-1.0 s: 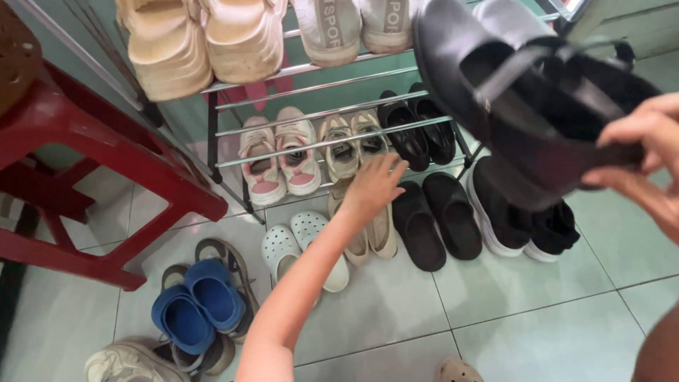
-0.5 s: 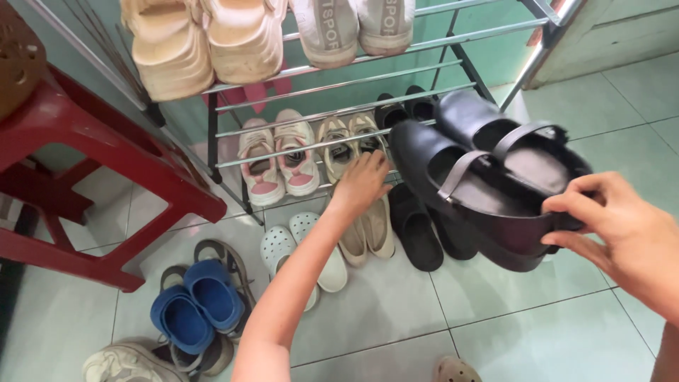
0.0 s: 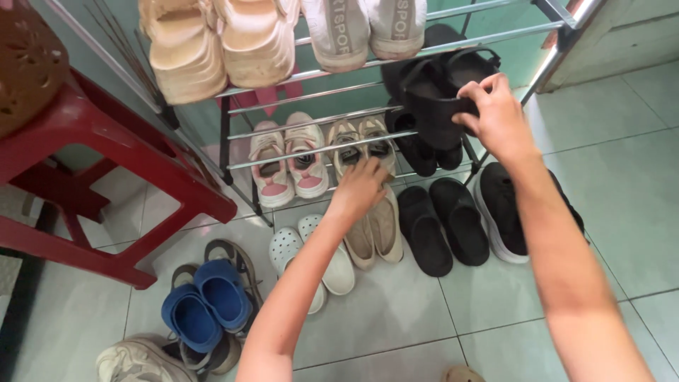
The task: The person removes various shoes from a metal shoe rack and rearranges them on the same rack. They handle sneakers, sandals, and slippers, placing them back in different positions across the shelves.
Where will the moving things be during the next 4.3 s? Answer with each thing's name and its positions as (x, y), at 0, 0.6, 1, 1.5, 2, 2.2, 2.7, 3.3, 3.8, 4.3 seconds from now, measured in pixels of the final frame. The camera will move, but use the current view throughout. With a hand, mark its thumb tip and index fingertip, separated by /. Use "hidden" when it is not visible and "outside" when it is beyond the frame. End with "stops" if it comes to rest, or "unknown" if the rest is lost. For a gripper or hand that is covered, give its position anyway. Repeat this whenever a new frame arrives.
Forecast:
pair of black strap shoes: (443, 87) (447, 73) stops
white slip-on sport sneaker: (337, 32) (337, 32) (337, 32) (337, 32) (348, 18) (349, 21) (360, 63) (334, 161) (333, 113) (344, 99)
white slip-on sport sneaker: (397, 27) (397, 27) (397, 27) (390, 21) (438, 37) (473, 62) (438, 154) (392, 113) (385, 88) (384, 86)
left hand: (385, 193)/(385, 171) (379, 197)/(377, 177) (377, 194)/(374, 175) (354, 116)/(337, 100) (362, 31)/(328, 24) (351, 26)/(332, 10) (354, 114)/(340, 109) (328, 207)/(315, 210) (344, 143)/(333, 147) (365, 130)/(352, 130)
right hand: (456, 122)/(463, 97) (456, 100)/(463, 78) (452, 96)/(468, 78) (379, 27)/outside (473, 61)/(479, 60) (517, 115)/(523, 109) (485, 192)/(484, 186) (420, 136)/(421, 128) (397, 113)/(401, 103) (393, 115)/(402, 101)

